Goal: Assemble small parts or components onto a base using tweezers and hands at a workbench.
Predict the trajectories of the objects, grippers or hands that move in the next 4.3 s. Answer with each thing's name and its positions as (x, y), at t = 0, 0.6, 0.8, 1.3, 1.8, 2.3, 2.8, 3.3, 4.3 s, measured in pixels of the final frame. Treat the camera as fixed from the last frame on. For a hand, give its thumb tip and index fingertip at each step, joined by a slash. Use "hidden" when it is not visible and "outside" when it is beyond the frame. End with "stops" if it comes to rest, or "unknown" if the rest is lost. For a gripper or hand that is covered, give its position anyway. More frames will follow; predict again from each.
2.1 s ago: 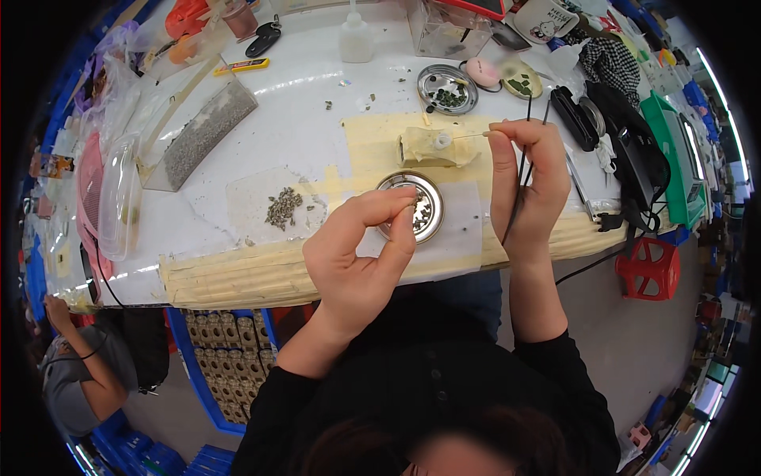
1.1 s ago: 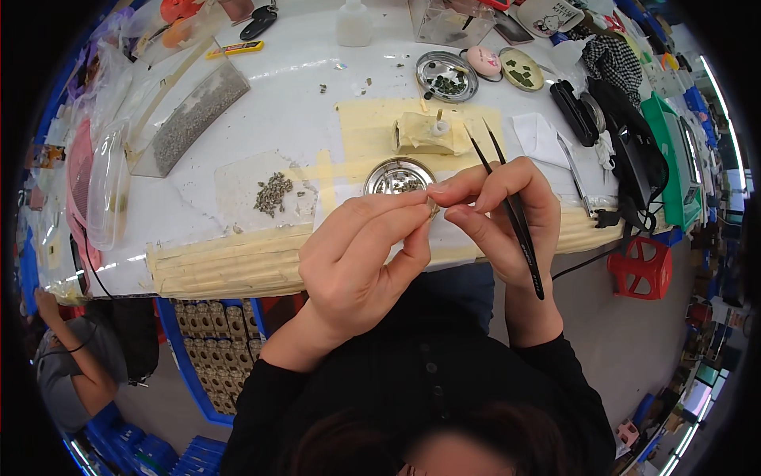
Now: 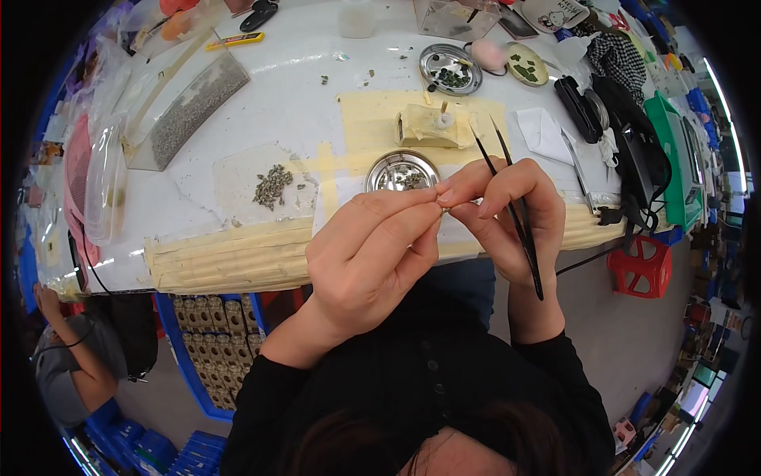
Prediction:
black tweezers: (516, 212) (516, 212) (515, 212) (599, 211) (569, 233) (537, 222) (527, 234) (537, 206) (551, 223)
small metal part: (445, 209) (444, 210) (445, 210) (479, 203) hidden hidden hidden hidden hidden
left hand: (424, 216)/(433, 204) (422, 217)/(431, 205) (423, 217)/(432, 205) (464, 212)/(464, 209) (450, 188)/(457, 178) (425, 208)/(433, 198) (429, 217)/(439, 202) (453, 213)/(458, 204) (466, 202)/(464, 185)
right hand: (459, 207)/(480, 205) (462, 207)/(478, 208) (461, 208)/(479, 204) (590, 183)/(577, 176) (585, 239)/(542, 198) (503, 213)/(510, 197) (491, 229)/(495, 215) (500, 192)/(501, 186) (510, 203)/(516, 192)

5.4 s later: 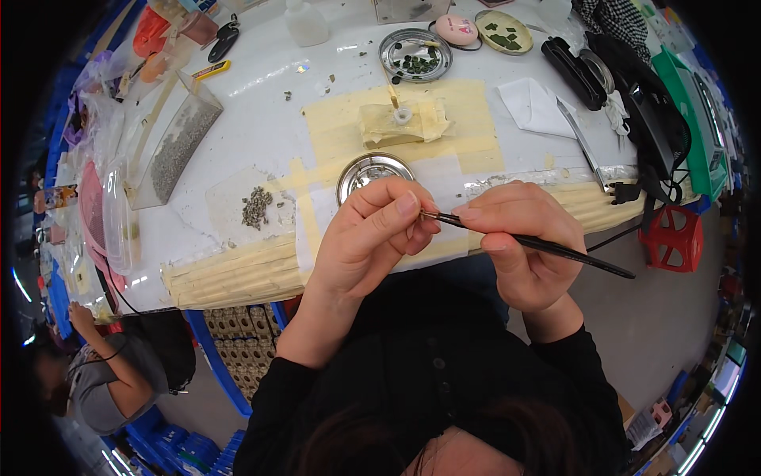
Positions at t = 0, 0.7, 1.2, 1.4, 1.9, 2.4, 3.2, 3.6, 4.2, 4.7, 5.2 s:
black tweezers: (528, 240) (584, 204) (639, 199) (684, 191) hidden hidden hidden hidden (571, 162) (580, 167) (584, 164)
tiny metal component: (424, 214) (466, 199) hidden hidden hidden hidden hidden hidden hidden hidden hidden
left hand: (401, 198)/(418, 211) (452, 207)/(456, 204) (474, 189)/(478, 178) (555, 328)/(566, 307) (619, 344)/(627, 290) (622, 341)/(613, 280) (521, 419)/(523, 364) (484, 381)/(486, 355) (138, 164)/(143, 159) (184, 165)/(188, 149) (175, 138)/(179, 149)
right hand: (467, 238)/(472, 221) (569, 199)/(551, 177) (643, 189)/(624, 161) (688, 158)/(672, 129) unknown

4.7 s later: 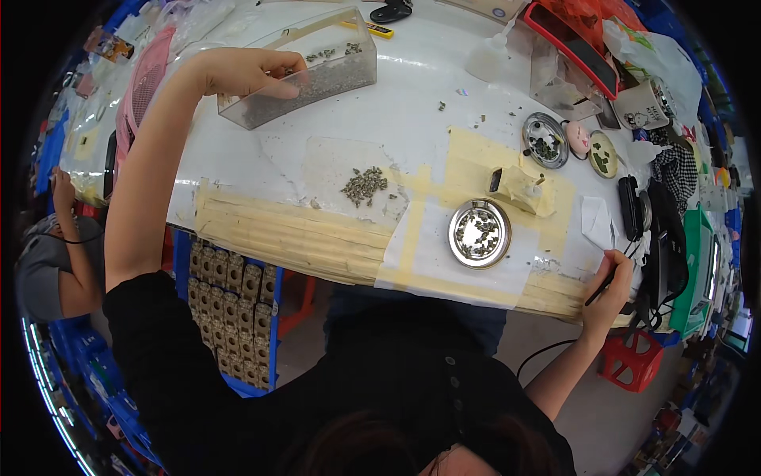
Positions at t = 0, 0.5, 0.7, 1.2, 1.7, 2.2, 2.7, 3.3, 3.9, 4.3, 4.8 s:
black tweezers: (608, 277) (612, 276) (609, 276) (608, 278) (602, 283) (586, 275) (580, 273) (589, 268) stops
handful of small metal parts: (289, 74) (294, 72) (292, 73) (331, 114) (382, 171) stops
small metal part: hidden hidden hidden hidden hidden (384, 162) (401, 173) (452, 226) (465, 230) (467, 224) (471, 231)
left hand: (291, 95)/(299, 82) (301, 63)/(293, 75) (303, 57)/(277, 78) (401, 153)/(375, 155) (388, 172)/(399, 157) (379, 167)/(380, 159) (389, 178)/(394, 162) (435, 223)/(445, 209) (453, 242)/(458, 220) (455, 239)/(461, 217) (461, 241)/(466, 219)
right hand: (609, 259)/(611, 255) (613, 256)/(614, 251) (611, 254)/(613, 248) (611, 256)/(612, 250) (602, 264)/(604, 257) (592, 286)/(589, 262) (592, 274)/(590, 258) (469, 243)/(483, 230) (470, 237)/(485, 228) (475, 238)/(485, 224) (479, 245)/(487, 223)

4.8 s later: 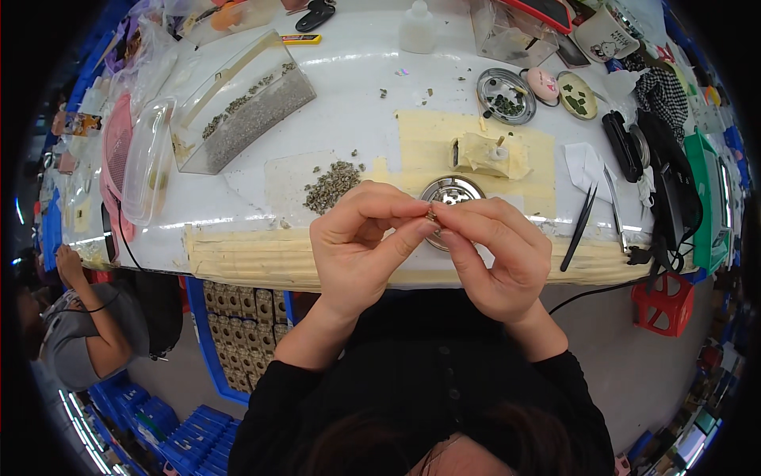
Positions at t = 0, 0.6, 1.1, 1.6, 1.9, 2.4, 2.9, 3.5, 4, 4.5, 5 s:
glue needle with taped handle: (499, 142) (499, 142) (499, 142) (514, 139) (519, 202) (507, 208) (503, 210) (503, 210) (504, 210) (516, 142) (512, 147)
small metal part: (430, 215) (436, 212) (431, 205) (439, 202) (452, 209) (455, 214) (455, 214) (454, 214) (453, 215) (449, 210) (457, 210)
left hand: (424, 229)/(421, 205) (428, 222)/(423, 205) (422, 213)/(420, 197) (429, 212)/(427, 195) (438, 218)/(438, 202) (443, 224)/(443, 207) unknown
right hand: (444, 228)/(442, 204) (453, 226)/(448, 205) (527, 167)/(531, 149) (525, 145)/(534, 138) (538, 197)/(529, 185) (528, 209)/(516, 193) (520, 211)/(513, 193) unknown

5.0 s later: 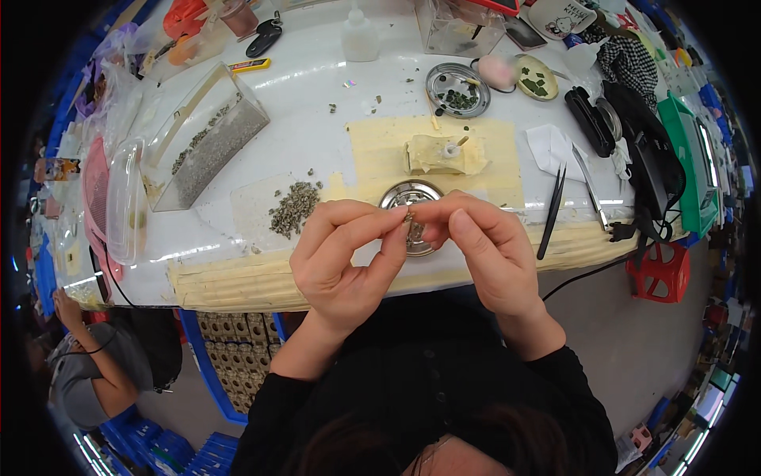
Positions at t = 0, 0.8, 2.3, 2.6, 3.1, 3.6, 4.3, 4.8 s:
small metal part: (409, 217) (406, 212) (424, 228) (419, 225) (422, 228) (415, 222) (425, 233) (404, 215)
left hand: (398, 223)/(395, 205) (398, 220)/(392, 204) (414, 234)/(417, 219) (406, 232)/(407, 219) (409, 235)/(406, 217) (403, 227)/(403, 213) (409, 238)/(413, 220) (395, 225)/(392, 209)
right hand: (454, 217)/(416, 215) (432, 258)/(417, 220) (427, 233)/(420, 229) (421, 239)/(428, 223) (431, 226)/(420, 222) (424, 235)/(425, 217) (431, 237)/(414, 228) (420, 237)/(418, 217)

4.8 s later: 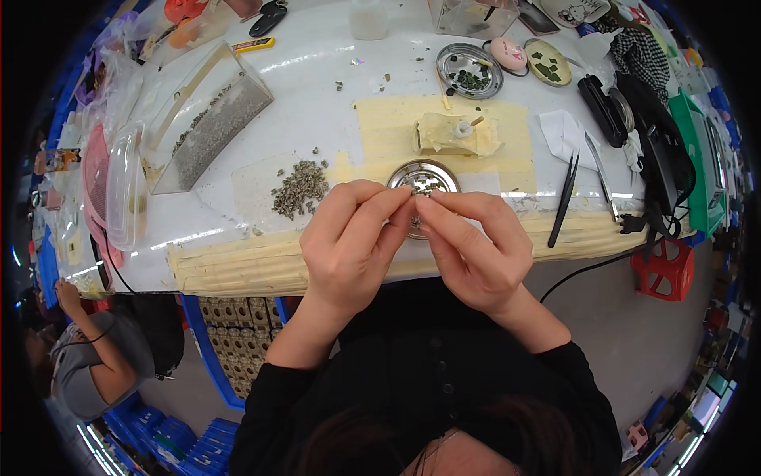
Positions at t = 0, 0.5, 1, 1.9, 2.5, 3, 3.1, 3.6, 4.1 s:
small metal part: (414, 195) (427, 206) (416, 201) (423, 204) (422, 237) (433, 263) (433, 265) (429, 233) (434, 248)
left hand: (404, 205)/(402, 188) (415, 211)/(412, 195) (408, 209)/(406, 192) (412, 214)/(411, 198) (408, 249)/(409, 232) (412, 271)/(422, 254) (415, 269)/(424, 253) (416, 237)/(417, 227) (420, 251)/(423, 238)
right hand: (430, 219)/(429, 197) (431, 225)/(429, 199) (428, 223)/(427, 205) (433, 220)/(436, 200) (428, 248)/(432, 234) (440, 255)/(434, 261) (440, 255)/(430, 260) (441, 238)/(441, 227) (438, 240)/(423, 241)

